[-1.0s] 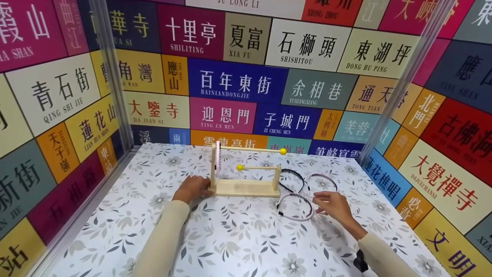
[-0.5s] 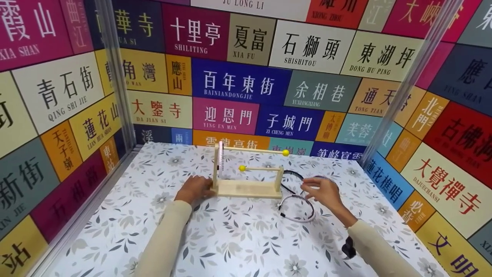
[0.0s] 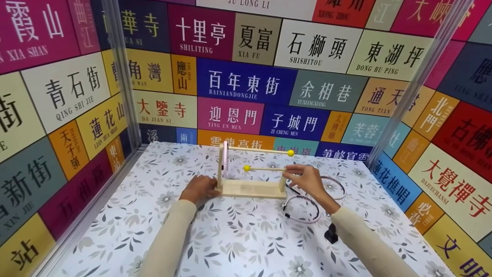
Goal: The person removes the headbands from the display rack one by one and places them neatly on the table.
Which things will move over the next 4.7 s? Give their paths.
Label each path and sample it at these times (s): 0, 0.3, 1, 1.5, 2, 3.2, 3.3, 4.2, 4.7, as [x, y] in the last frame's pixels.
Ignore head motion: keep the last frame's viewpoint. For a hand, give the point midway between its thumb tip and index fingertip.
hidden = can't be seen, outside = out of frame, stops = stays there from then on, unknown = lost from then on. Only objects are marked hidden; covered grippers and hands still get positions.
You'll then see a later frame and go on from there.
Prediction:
pink toothed headband with black tips: [226, 155] [226, 155] [226, 155] [226, 155] [226, 155] [238, 147] [242, 146] [266, 141] [281, 143]
right hand: [288, 167] [273, 163] [241, 161] [230, 160] [229, 160] [244, 155] [247, 154] [275, 149] [290, 151]

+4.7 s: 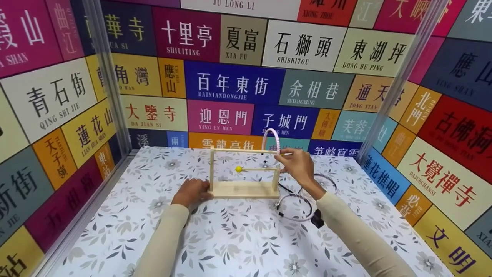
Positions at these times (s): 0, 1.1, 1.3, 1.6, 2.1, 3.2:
pink toothed headband with black tips: [271, 142] [302, 150] [309, 153] [320, 165] [330, 185] [335, 214]
right hand: [280, 150] [314, 157] [321, 161] [335, 169] [351, 187] [356, 208]

